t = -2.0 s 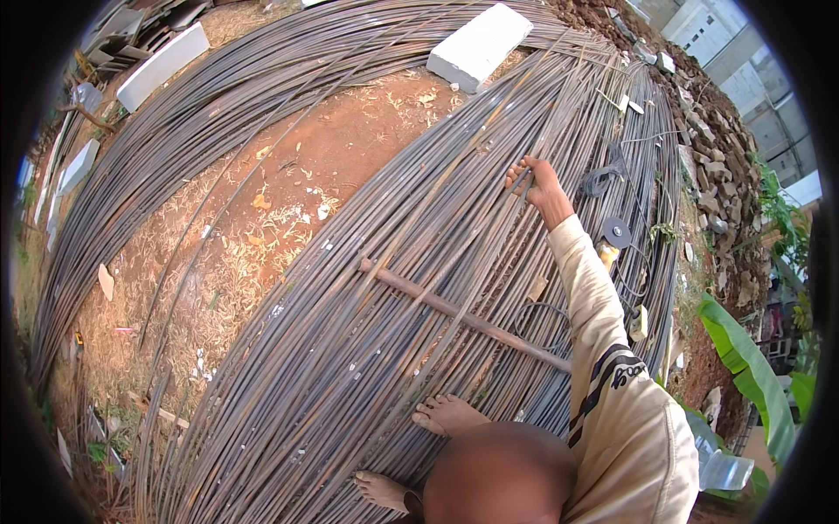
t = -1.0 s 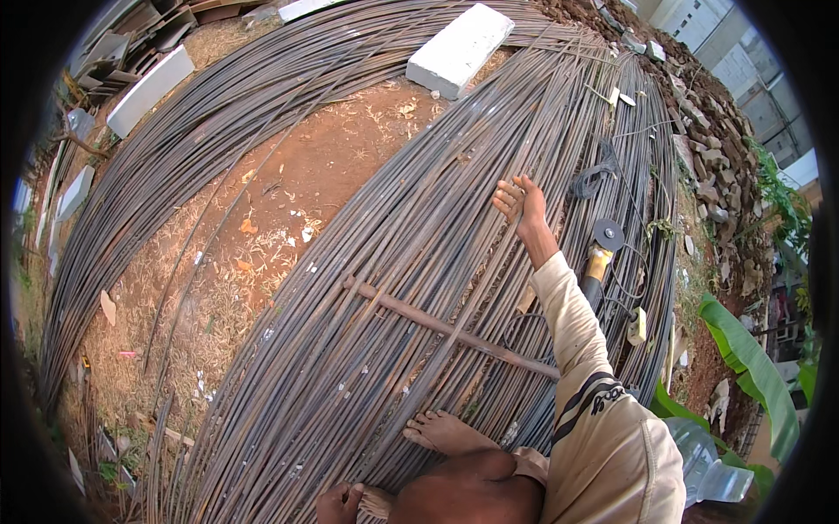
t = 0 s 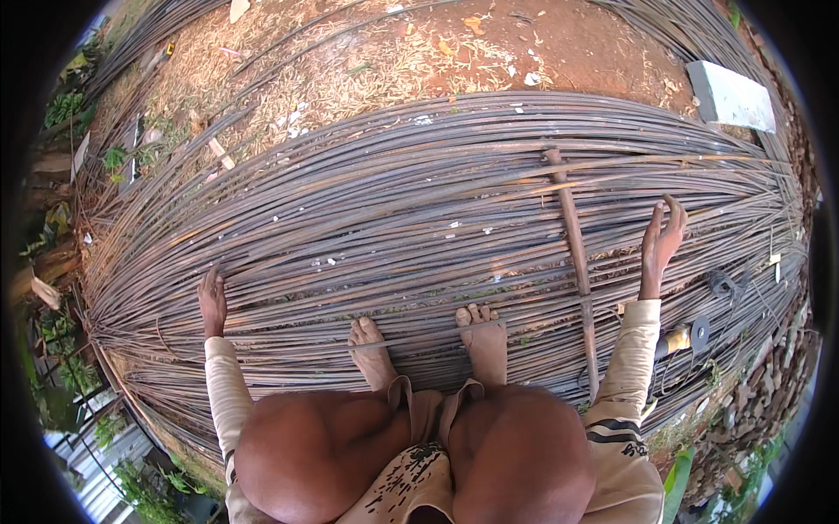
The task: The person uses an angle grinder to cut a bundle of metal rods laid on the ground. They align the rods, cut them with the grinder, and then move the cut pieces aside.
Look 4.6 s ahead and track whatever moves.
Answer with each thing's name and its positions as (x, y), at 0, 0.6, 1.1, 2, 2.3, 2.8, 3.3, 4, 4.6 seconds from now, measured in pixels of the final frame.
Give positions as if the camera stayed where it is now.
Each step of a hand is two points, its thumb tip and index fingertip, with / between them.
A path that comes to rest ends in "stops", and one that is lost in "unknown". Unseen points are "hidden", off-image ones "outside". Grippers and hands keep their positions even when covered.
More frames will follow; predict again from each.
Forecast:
yellowish rusty rebar rod: (511, 195) (511, 195) (533, 186) (525, 189) (534, 191) (537, 187) (542, 197) (526, 193) (533, 206)
left hand: (220, 277)/(215, 265) (234, 271)/(230, 263) (234, 273)/(229, 265) (242, 306)/(235, 297) (245, 308)/(237, 301) (246, 303)/(243, 308) (247, 305)/(239, 301) (253, 293)/(250, 300) (268, 298)/(265, 294)
right hand: (657, 203)/(667, 194) (428, 204)/(437, 180) (645, 193)/(648, 199) (652, 162)/(650, 165) (667, 162)/(663, 161) (674, 147)/(670, 144) (693, 164)/(686, 158) (689, 150)/(684, 150) (672, 170)/(668, 176)

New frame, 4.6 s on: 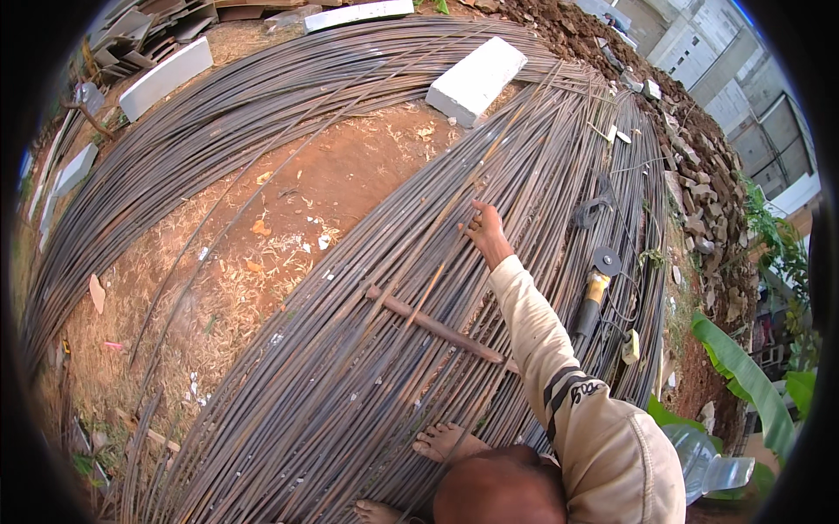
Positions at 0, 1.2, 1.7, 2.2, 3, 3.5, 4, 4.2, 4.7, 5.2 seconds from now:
yellowish rusty rebar rod: (409, 321) (369, 313) (387, 329) (349, 389) (366, 344) stops
small white chalk piece: hidden hidden (463, 121) (463, 121) (346, 238) hidden hidden hidden hidden (305, 355)
left hand: outside (260, 486)/(253, 483) (278, 512)/(261, 502) (287, 501)/(278, 497) (276, 523)/(234, 510) outside/(235, 508) (243, 522)/(244, 517) (242, 519)/(247, 515) (252, 505)/(245, 498) (255, 513)/(236, 499)
right hand: (472, 199)/(476, 202) (454, 204)/(463, 200) (463, 203)/(479, 196) (335, 232)/(340, 225) (320, 270)/(330, 264) (308, 381)/(307, 370) (310, 389)/(308, 376) (315, 389)/(313, 377) (301, 377)/(302, 365) (299, 375)/(298, 368)

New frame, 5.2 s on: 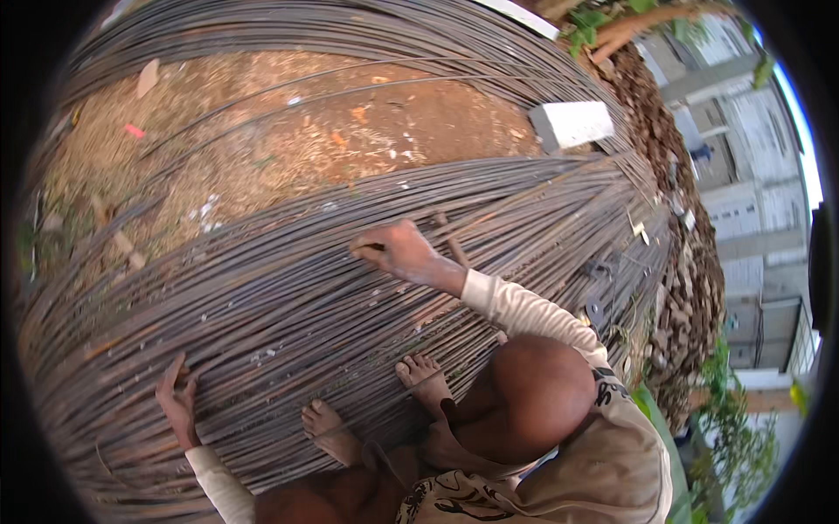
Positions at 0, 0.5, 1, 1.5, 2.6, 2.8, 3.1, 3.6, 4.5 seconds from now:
yellowish rusty rebar rod: (347, 282) (299, 326) (297, 328) (300, 331) (300, 330) (290, 330) (284, 327) (295, 326) (294, 320)
small white chalk piece: (354, 245) (315, 272) (208, 365) (204, 370) (205, 367) (206, 376) hidden hidden hidden
flat white chalk shard: hidden hidden hidden hidden hidden hidden (173, 267) (212, 216) (184, 390)
left hand: (188, 382)/(177, 357) (204, 386)/(193, 364) (200, 382)/(191, 366) (199, 382)/(191, 365) (201, 381)/(192, 361) (202, 382)/(191, 361) (202, 387)/(191, 365) (204, 383)/(196, 365) (201, 382)/(189, 358)
right hand: (353, 255)/(352, 250) (287, 308)/(277, 301) (204, 376)/(203, 368) (201, 379)/(199, 372) (203, 375)/(200, 370) (204, 379)/(201, 376) (200, 342)/(197, 338) (217, 211)/(218, 200) (202, 374)/(193, 368)

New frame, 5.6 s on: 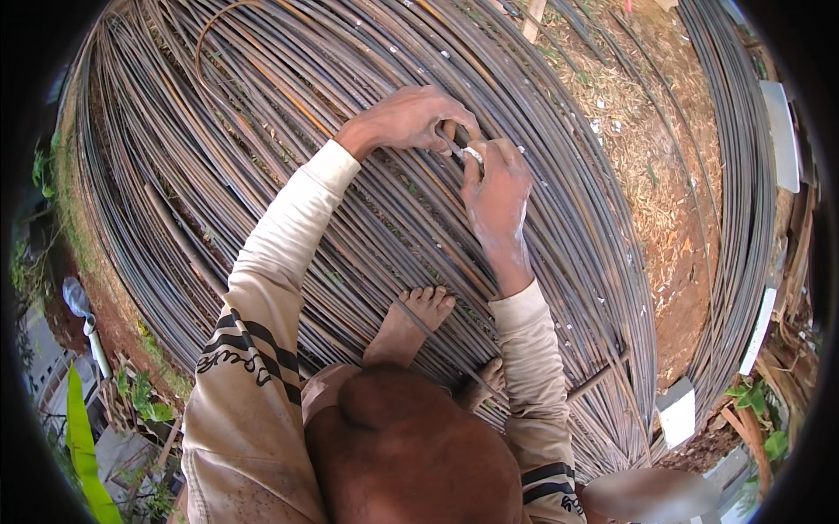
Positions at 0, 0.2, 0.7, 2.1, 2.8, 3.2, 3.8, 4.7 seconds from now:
yellowish rusty rebar rod: (540, 255) (542, 261) (521, 248) (521, 248) (521, 248) (521, 248) (521, 248) hidden
long grey rebar rod: (443, 347) (443, 347) (443, 347) (541, 365) (509, 368) (536, 393) (526, 394) (445, 355)
flat white chalk shard: (472, 153) (470, 171) hidden (607, 435) hidden hidden hidden hidden
left hand: (443, 150)/(471, 131) (450, 153)/(477, 133) (438, 143)/(484, 110) (380, 237)/(369, 196) (444, 267)/(444, 240) (461, 276)/(463, 250) (455, 283)/(458, 260) (437, 351)/(445, 325)
right hand: (474, 158)/(476, 146) (468, 173)/(468, 160) (610, 354)/(616, 344) (601, 429)/(599, 425) (562, 423)/(560, 418) (582, 393)/(581, 388) (527, 381)/(530, 376) (546, 394)/(547, 390)

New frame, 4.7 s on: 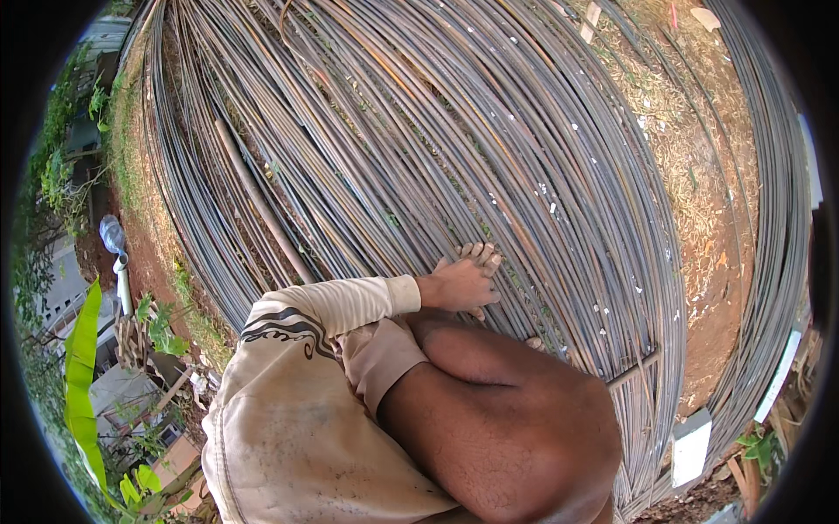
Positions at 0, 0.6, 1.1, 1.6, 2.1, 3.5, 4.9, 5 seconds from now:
flat white chalk shard: hidden (475, 215) (432, 217) (433, 213) (515, 243) (692, 344) (628, 251) (616, 243)
left hand: (475, 318)/(488, 293) (484, 320)/(493, 297) (490, 319)/(495, 296) (488, 319)/(493, 296) (493, 322)/(491, 303) (639, 191)/(632, 157) (334, 95)/(350, 93) (322, 103)/(337, 100)
right hand: (572, 394)/(573, 391) (478, 216)/(478, 209) (434, 221)/(434, 216) (438, 214)/(435, 208) (518, 245)/(515, 237) (699, 345)/(688, 357) (628, 258)/(631, 261) (615, 249)/(621, 253)

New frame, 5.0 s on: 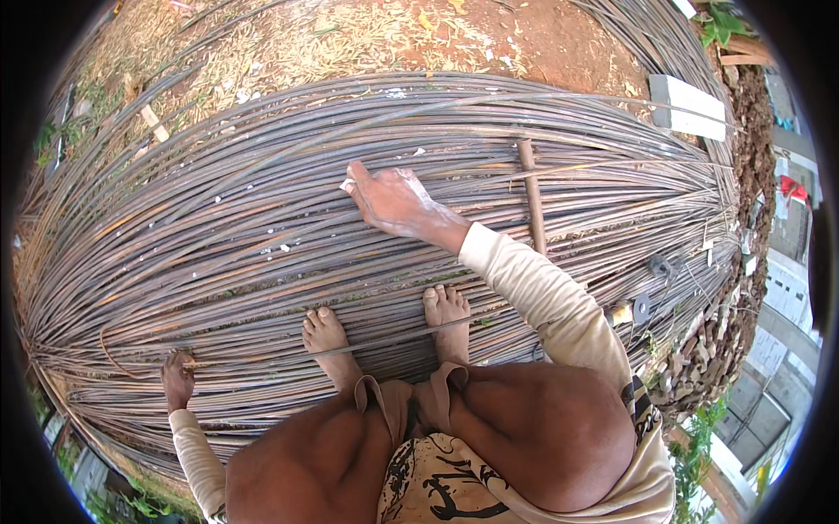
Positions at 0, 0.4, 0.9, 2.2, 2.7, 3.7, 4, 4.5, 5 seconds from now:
rusty metal pipe: (539, 242) (539, 242) (539, 242) (539, 242) (539, 242) (490, 268) (493, 267) (451, 264) (452, 277)
yellowish rusty rebar rod: (426, 190) (426, 190) (417, 175) (441, 131) hidden hidden hidden hidden hidden
long grey rebar rod: (400, 337) (400, 337) (400, 337) (400, 337) (420, 287) stops
flat white chalk shard: (347, 185) (364, 178) (547, 137) hidden hidden hidden hidden hidden hidden
left hand: (187, 372)/(188, 360) (175, 372)/(172, 370) (264, 359)/(258, 358) (407, 298)/(381, 301) (361, 283)/(344, 276) (291, 197)/(275, 195) (290, 200)/(275, 201) (299, 204)/(283, 204) (291, 208)/(277, 200)
right hand: (352, 189)/(365, 177) (368, 187)/(375, 168) (552, 138)/(553, 128) (613, 124)/(619, 124) (580, 278)/(577, 270) (489, 302)/(494, 307) (493, 308)/(492, 312) (462, 310)/(470, 308) (504, 306)/(509, 295)

